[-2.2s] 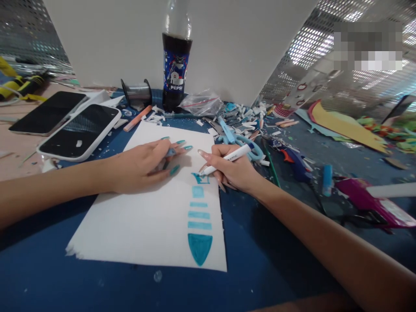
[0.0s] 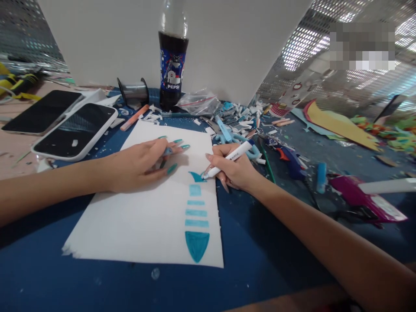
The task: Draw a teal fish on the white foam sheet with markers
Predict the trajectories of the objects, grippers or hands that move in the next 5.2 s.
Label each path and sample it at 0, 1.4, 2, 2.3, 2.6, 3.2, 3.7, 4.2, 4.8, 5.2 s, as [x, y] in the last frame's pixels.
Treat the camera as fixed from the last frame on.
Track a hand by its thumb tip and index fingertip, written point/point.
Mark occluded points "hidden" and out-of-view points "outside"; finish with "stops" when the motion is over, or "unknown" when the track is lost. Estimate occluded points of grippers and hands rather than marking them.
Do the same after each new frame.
white acrylic marker with blue end: [227, 161] [238, 166] [236, 168] [237, 167] [236, 167] [237, 163] [241, 155] [234, 170] [231, 175] [242, 179]
translucent blue marker cap: [167, 152] [167, 152] [167, 152] [167, 152] [167, 151] [167, 153] [168, 154] [175, 164] [174, 166] [173, 162]
left hand: [168, 165]/[170, 159] [170, 165]/[174, 157] [170, 166]/[177, 154] [170, 165]/[175, 154] [170, 165]/[176, 155] [170, 164]/[171, 159] [168, 164]/[178, 151] [170, 165]/[178, 155] stops
right hand: [201, 159]/[223, 169] [205, 157]/[231, 177] [203, 158]/[231, 178] [205, 158]/[231, 178] [205, 161]/[231, 179] [206, 154]/[229, 174] [218, 140]/[230, 160] [242, 150]/[215, 168] [223, 162]/[211, 175] [243, 158]/[219, 173]

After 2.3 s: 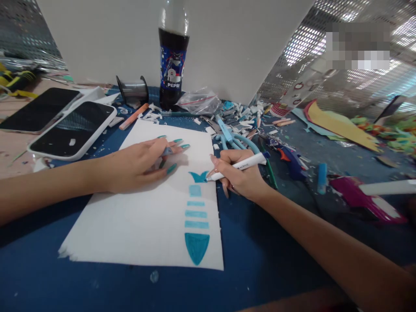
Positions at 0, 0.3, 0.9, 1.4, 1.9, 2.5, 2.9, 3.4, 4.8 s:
white acrylic marker with blue end: [237, 167] [237, 167] [238, 163] [242, 155] [236, 171] [232, 177] [243, 181] [244, 180] [249, 156]
translucent blue marker cap: [166, 152] [166, 151] [166, 152] [167, 153] [174, 163] [174, 166] [173, 162] [173, 164] hidden
right hand: [205, 158]/[231, 179] [205, 161]/[231, 179] [207, 154]/[230, 174] [219, 140]/[231, 161] [244, 151]/[216, 169] [225, 162]/[211, 176] [246, 159]/[220, 174] [246, 154]/[219, 174] [219, 152]/[220, 154]

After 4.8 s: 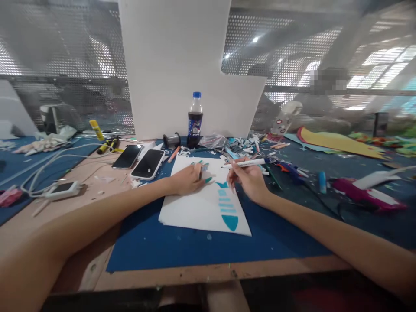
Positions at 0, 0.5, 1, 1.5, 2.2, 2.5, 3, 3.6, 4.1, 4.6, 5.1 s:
white acrylic marker with blue end: [246, 164] [236, 173] [231, 174] [231, 173] [230, 173] [229, 174] [231, 174] stops
right hand: [231, 162]/[232, 168] [224, 174]/[230, 180] [218, 179]/[228, 187] [217, 179]/[227, 188] [215, 179]/[222, 186] [214, 180]/[221, 187] [216, 182]/[222, 187] [217, 182]/[223, 187] [217, 182]/[225, 188] [217, 184]/[223, 190] [216, 186]/[224, 192]

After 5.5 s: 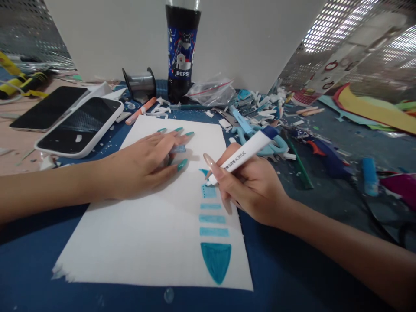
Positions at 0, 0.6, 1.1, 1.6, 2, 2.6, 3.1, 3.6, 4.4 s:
white acrylic marker with blue end: [240, 156] [241, 158] [238, 159] [239, 162] [241, 164] [242, 165] [242, 155] [239, 155] [238, 158]
right hand: [207, 167]/[225, 189] [206, 168]/[223, 186] [205, 171]/[221, 185] [205, 174]/[219, 184] [206, 176]/[217, 187] [207, 178]/[220, 193] [210, 166]/[229, 188] [207, 168]/[224, 183] [207, 170]/[225, 185]

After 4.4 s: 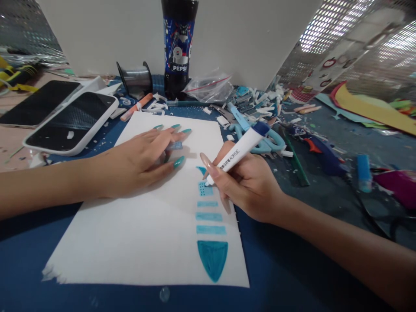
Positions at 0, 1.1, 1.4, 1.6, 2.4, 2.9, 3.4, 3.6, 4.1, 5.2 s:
white acrylic marker with blue end: [236, 154] [240, 159] [242, 161] [240, 163] [239, 151] [241, 152] [238, 154] [241, 155] [240, 157] [242, 161]
right hand: [204, 167]/[222, 182] [206, 172]/[217, 187] [206, 174]/[216, 191] [206, 175]/[212, 192] [205, 163]/[224, 180] [209, 167]/[225, 180] [209, 168]/[225, 183] [210, 168]/[224, 188] [210, 170]/[222, 188] [210, 174]/[219, 194]

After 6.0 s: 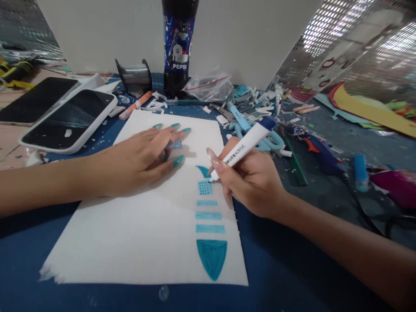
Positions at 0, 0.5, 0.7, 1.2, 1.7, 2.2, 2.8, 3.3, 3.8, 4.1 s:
white acrylic marker with blue end: [241, 151] [243, 152] [242, 152] [242, 154] [244, 156] [242, 157] [245, 161] [246, 168] [236, 172] [233, 172]
right hand: [209, 163]/[224, 178] [213, 164]/[225, 184] [212, 164]/[225, 184] [211, 165]/[223, 185] [214, 166]/[222, 185] [211, 170]/[219, 187] [213, 172]/[222, 195] [208, 178]/[219, 199] [199, 185]/[211, 200] [199, 185]/[208, 201]

